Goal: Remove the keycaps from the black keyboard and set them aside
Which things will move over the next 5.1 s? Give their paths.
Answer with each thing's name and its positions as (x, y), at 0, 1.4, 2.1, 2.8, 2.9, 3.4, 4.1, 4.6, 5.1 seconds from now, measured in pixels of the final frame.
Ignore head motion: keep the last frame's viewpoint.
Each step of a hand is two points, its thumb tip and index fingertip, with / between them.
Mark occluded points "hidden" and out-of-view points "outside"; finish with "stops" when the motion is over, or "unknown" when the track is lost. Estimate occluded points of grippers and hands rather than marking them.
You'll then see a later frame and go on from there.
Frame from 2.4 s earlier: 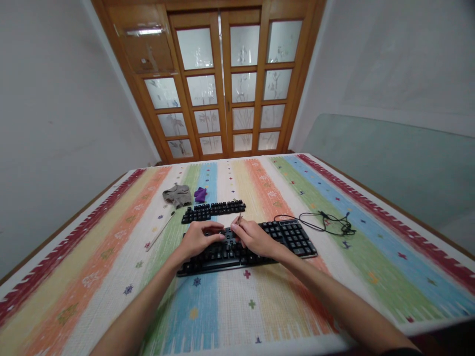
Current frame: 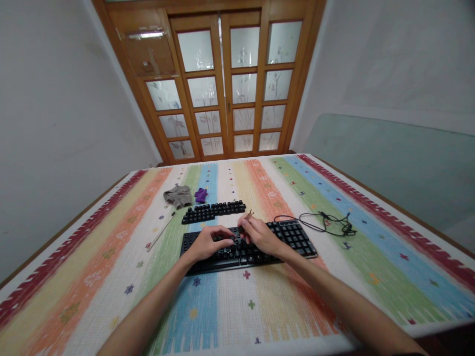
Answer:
small metal prying tool: (248, 216) (227, 232) (246, 214) (258, 215) (258, 215) (247, 227) (244, 213) (251, 211) (254, 211)
small black keycap: (234, 240) (218, 216) (217, 216) hidden hidden hidden hidden hidden hidden
small black keycap: hidden hidden hidden (240, 238) (239, 237) (221, 218) (221, 215) stops
left hand: (234, 244)/(234, 239) (218, 220)/(220, 219) (216, 219)/(220, 215) (241, 240)/(240, 230) (239, 238)/(238, 234) (222, 221)/(227, 216) (221, 220)/(223, 218) (220, 218)/(224, 217) (219, 218)/(224, 214)
right hand: (241, 220)/(240, 230) (224, 239)/(225, 240) (240, 218)/(240, 229) (251, 218)/(247, 226) (251, 218)/(248, 228) (241, 233)/(239, 240) (238, 216)/(240, 228) (245, 215)/(246, 226) (247, 215)/(249, 228)

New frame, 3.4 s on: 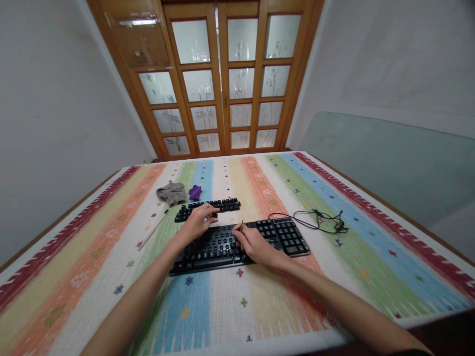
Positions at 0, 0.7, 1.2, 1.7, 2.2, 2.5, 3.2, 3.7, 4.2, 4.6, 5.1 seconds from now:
small metal prying tool: (240, 225) (238, 211) (245, 209) (248, 209) (252, 209) (254, 210) (253, 213) (250, 222) (238, 232) (239, 216) (249, 211)
small black keycap: hidden hidden hidden hidden hidden (236, 239) (234, 236) (223, 224) (222, 217) (221, 214) (219, 213)
left hand: (216, 219)/(221, 213) (215, 217)/(217, 216) (214, 216)/(218, 215) (214, 216)/(218, 212) (230, 218)/(235, 216) (235, 242)/(238, 224) (234, 240)/(233, 235) (222, 227)/(227, 225) (224, 221)/(227, 217) (221, 218)/(223, 216) (221, 217)/(223, 215)
right hand: (234, 231)/(232, 238) (232, 214)/(234, 226) (239, 213)/(240, 225) (241, 213)/(242, 226) (245, 213)/(242, 222) (249, 213)/(242, 221) (246, 217)/(242, 224) (244, 225)/(245, 235) (235, 238)/(234, 241) (234, 219)/(235, 227) (241, 214)/(242, 226)

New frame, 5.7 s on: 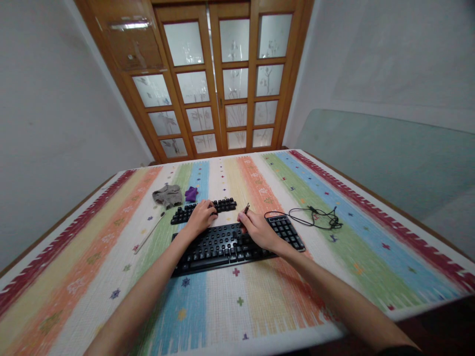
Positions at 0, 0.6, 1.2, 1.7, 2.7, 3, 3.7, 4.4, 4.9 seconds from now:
small metal prying tool: (246, 210) (251, 209) (254, 213) (250, 221) (247, 210) (248, 210) (250, 210) (256, 211) (260, 217)
small black keycap: hidden (238, 235) (236, 231) (219, 216) (219, 214) (220, 214) (221, 213) hidden hidden
small black keycap: hidden hidden hidden hidden hidden hidden hidden (239, 230) (222, 214)
left hand: (216, 216)/(216, 216) (225, 224)/(227, 211) (236, 234)/(235, 230) (220, 218)/(223, 214) (221, 218)/(222, 218) (221, 216)/(222, 217) (223, 213)/(224, 211) (240, 234)/(238, 229) (223, 216)/(226, 214)
right hand: (239, 213)/(240, 225) (244, 212)/(241, 221) (247, 216)/(244, 225) (244, 225)/(243, 234) (239, 214)/(241, 226) (240, 215)/(242, 226) (242, 214)/(243, 226) (248, 215)/(246, 224) (254, 222)/(255, 232)

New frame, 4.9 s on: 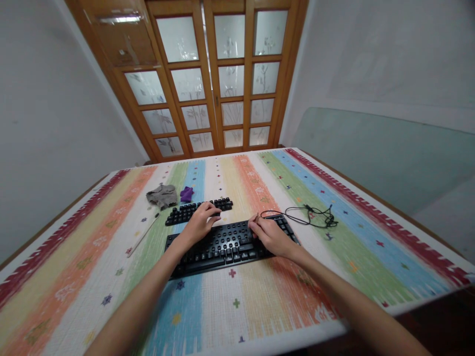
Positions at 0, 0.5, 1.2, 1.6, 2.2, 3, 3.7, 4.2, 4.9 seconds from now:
small metal prying tool: (256, 218) (258, 220) (263, 219) (263, 219) (270, 211) hidden hidden hidden hidden
wide black keycap: (246, 248) (246, 248) (246, 248) (246, 248) (246, 248) (246, 248) (245, 242) (245, 245) (238, 239)
left hand: (219, 217)/(222, 214) (219, 214)/(220, 214) (221, 214)/(221, 216) (221, 214)/(223, 214) (228, 227)/(230, 224) (243, 246)/(242, 244) (242, 244)/(243, 245) (243, 244)/(243, 245) (237, 241)/(237, 239)
right hand: (250, 223)/(251, 233) (252, 224)/(252, 233) (258, 223)/(255, 232) (258, 223)/(255, 232) (265, 216)/(265, 226) (251, 244)/(253, 246) (254, 244)/(252, 242) (254, 244)/(252, 241) (247, 240)/(245, 237)

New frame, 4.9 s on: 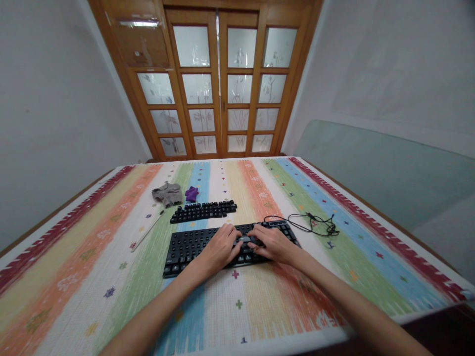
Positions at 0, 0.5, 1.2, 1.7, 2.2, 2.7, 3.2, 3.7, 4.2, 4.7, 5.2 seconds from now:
wide black keycap: (245, 239) (234, 222) (233, 215) stops
left hand: (242, 242)/(242, 240) (207, 230)/(207, 222) (169, 224)/(167, 222) (168, 226)/(169, 222) (169, 227)/(169, 222) (170, 228)/(170, 221) (172, 228)/(171, 221) (172, 228)/(171, 221) (171, 228)/(170, 220) (167, 229)/(171, 222) (169, 230)/(173, 228)
right hand: (251, 242)/(249, 239) (240, 225)/(239, 223) (238, 216)/(239, 219) (237, 215)/(236, 215) (235, 216)/(234, 214) (235, 216)/(235, 214) (235, 215)/(235, 214) (234, 215)/(234, 215) (240, 216)/(238, 215) (242, 236)/(240, 239) (230, 238)/(228, 236)

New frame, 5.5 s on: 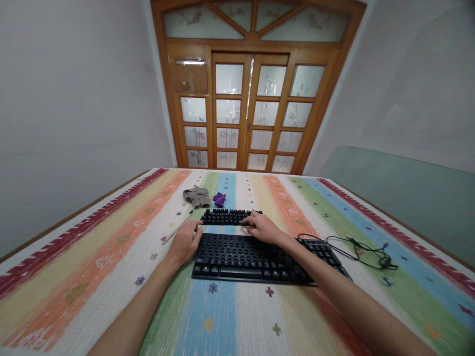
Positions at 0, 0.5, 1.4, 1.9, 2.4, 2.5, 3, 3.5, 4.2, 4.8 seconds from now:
left hand: (200, 229)/(203, 228) (201, 229)/(203, 228) (201, 229)/(203, 228) (201, 230)/(203, 229) (200, 229)/(203, 229) (199, 229)/(202, 230) (200, 255)/(199, 252) (199, 269)/(197, 259) (200, 266)/(196, 263) (198, 266)/(196, 263)
right hand: (249, 230)/(242, 227) (247, 225)/(240, 222) (243, 224)/(240, 221) (242, 225)/(240, 221) (246, 213)/(241, 214) (249, 205)/(242, 210) (224, 225)/(224, 235) (207, 258)/(211, 260) (203, 266)/(207, 259) (202, 267)/(207, 260)

